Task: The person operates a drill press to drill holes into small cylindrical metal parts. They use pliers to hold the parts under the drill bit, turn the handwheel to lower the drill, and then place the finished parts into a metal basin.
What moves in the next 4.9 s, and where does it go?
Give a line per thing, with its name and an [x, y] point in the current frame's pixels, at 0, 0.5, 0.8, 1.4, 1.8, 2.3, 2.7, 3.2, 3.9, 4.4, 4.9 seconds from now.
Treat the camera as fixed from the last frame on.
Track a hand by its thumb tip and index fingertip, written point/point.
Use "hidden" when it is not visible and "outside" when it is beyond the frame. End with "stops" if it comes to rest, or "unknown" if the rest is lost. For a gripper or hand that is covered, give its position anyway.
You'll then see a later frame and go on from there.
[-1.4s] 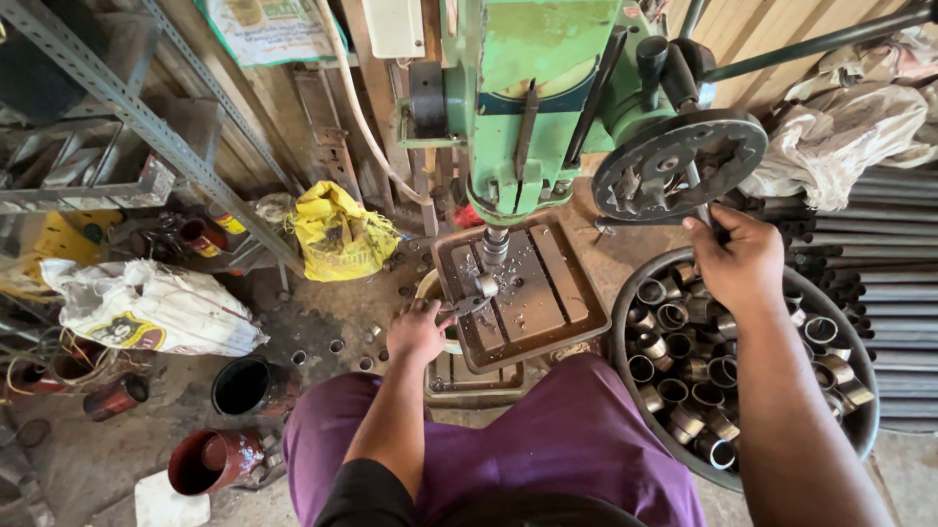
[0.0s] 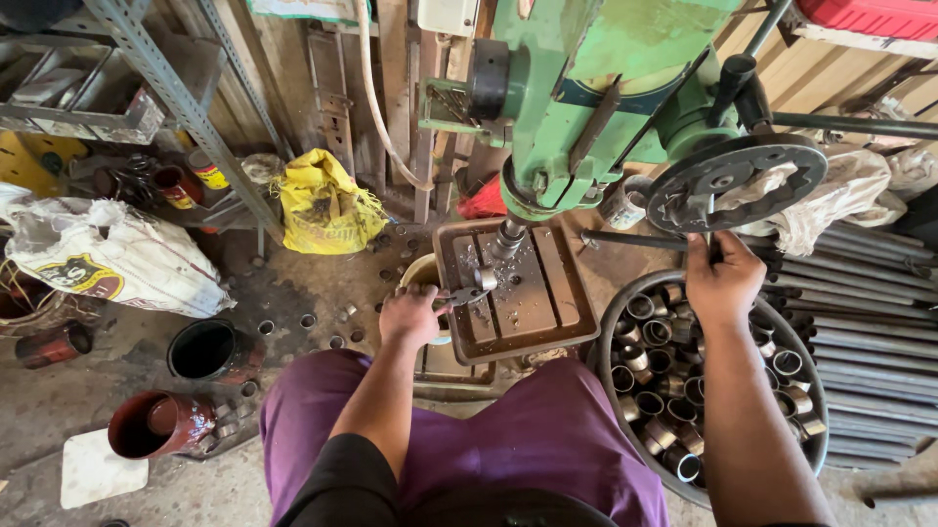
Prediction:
metal pliers: [460, 297] [458, 298] [459, 298] [456, 297] [457, 297] [456, 294] [460, 295] [448, 302] [362, 312] [389, 305] [504, 333]
drill press feed lever with black knobs: [709, 231] [700, 258] [816, 123] [841, 228] [738, 233] [716, 224] [763, 232] [762, 227] [847, 218] stops
left hand: [447, 307]/[431, 298] [447, 309]/[430, 298] [447, 309]/[428, 298] [446, 307]/[430, 295] [445, 307]/[428, 299] [445, 306]/[428, 301] [448, 308]/[431, 297] [432, 331]/[423, 318] [370, 331]/[348, 320] [379, 338]/[371, 325] [474, 359]/[487, 342]
right hand: [694, 236]/[695, 234] [745, 186]/[721, 186] [811, 96]/[760, 72] [749, 214]/[743, 186] [719, 256]/[709, 242] [702, 248]/[696, 239] [764, 257]/[806, 241] [787, 285]/[921, 280] [717, 320]/[734, 307] [667, 327]/[670, 315] [649, 330]/[640, 315]

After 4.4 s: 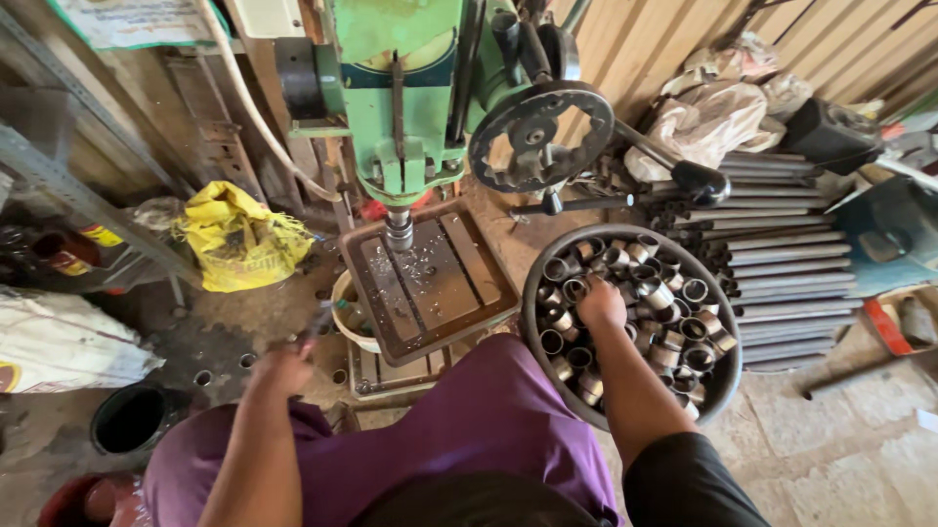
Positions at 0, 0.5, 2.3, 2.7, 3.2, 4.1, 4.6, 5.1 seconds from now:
metal pliers: [312, 328] [428, 330] [377, 313] [383, 302] stops
small cylindrical metal sleeve: hidden [549, 298] [401, 290] [403, 281] stops
drill press feed lever with black knobs: [663, 157] [663, 157] [663, 157] [671, 175] [660, 181] [585, 193] [576, 189] [573, 186]
left hand: [307, 362]/[299, 352] [402, 362]/[414, 342] [368, 324]/[355, 313] [371, 318]/[361, 309] [375, 314]/[364, 305] stops
right hand: [584, 289]/[586, 277] [563, 296]/[552, 283] [652, 212]/[625, 212] [691, 155]/[689, 130] [669, 185]/[671, 176] [585, 216]/[592, 194] [577, 205]/[590, 183] [573, 198]/[578, 181]

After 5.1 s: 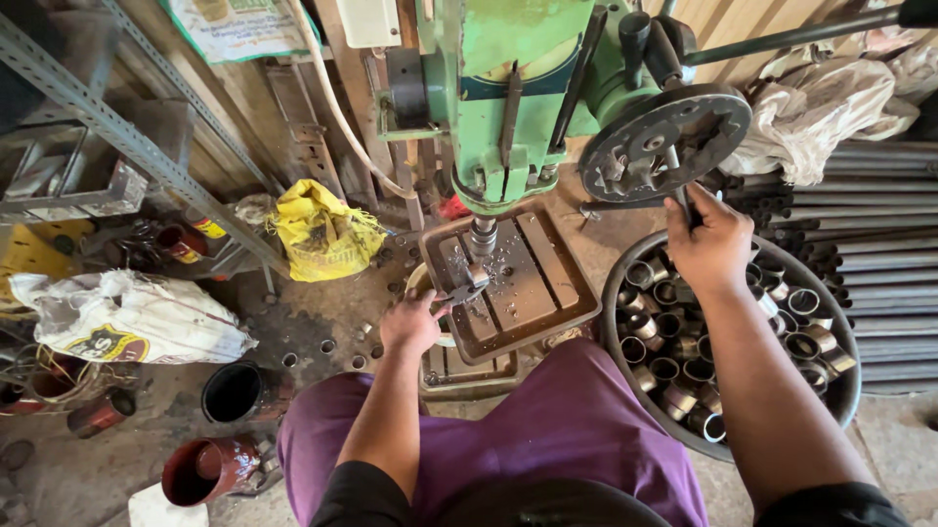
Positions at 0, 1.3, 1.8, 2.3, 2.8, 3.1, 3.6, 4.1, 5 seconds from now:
metal pliers: [459, 296] [454, 299] [454, 299] [455, 294] [453, 298] [456, 293] [419, 292] [356, 326] [375, 313]
small cylindrical metal sleeve: [478, 277] [475, 282] [475, 279] [475, 277] [473, 278] [475, 274] [434, 264] hidden hidden
drill press feed lever with black knobs: [679, 187] [748, 81] [708, 193] [695, 174] [693, 176] [768, 146] [738, 189] [787, 151] [787, 151]
left hand: [447, 306]/[438, 298] [445, 307]/[431, 299] [445, 310]/[430, 299] [444, 306]/[431, 300] [441, 307]/[431, 302] [441, 304]/[432, 296] [406, 316]/[397, 305] [367, 341]/[340, 329] [376, 324]/[365, 337]
right hand: [672, 200]/[679, 180] outside/[680, 19] [690, 209]/[687, 156] [685, 189]/[691, 154] [700, 198]/[717, 173] [823, 155]/[910, 109] [798, 257]/[856, 222] [660, 306]/[665, 288] [599, 526]/[579, 519]

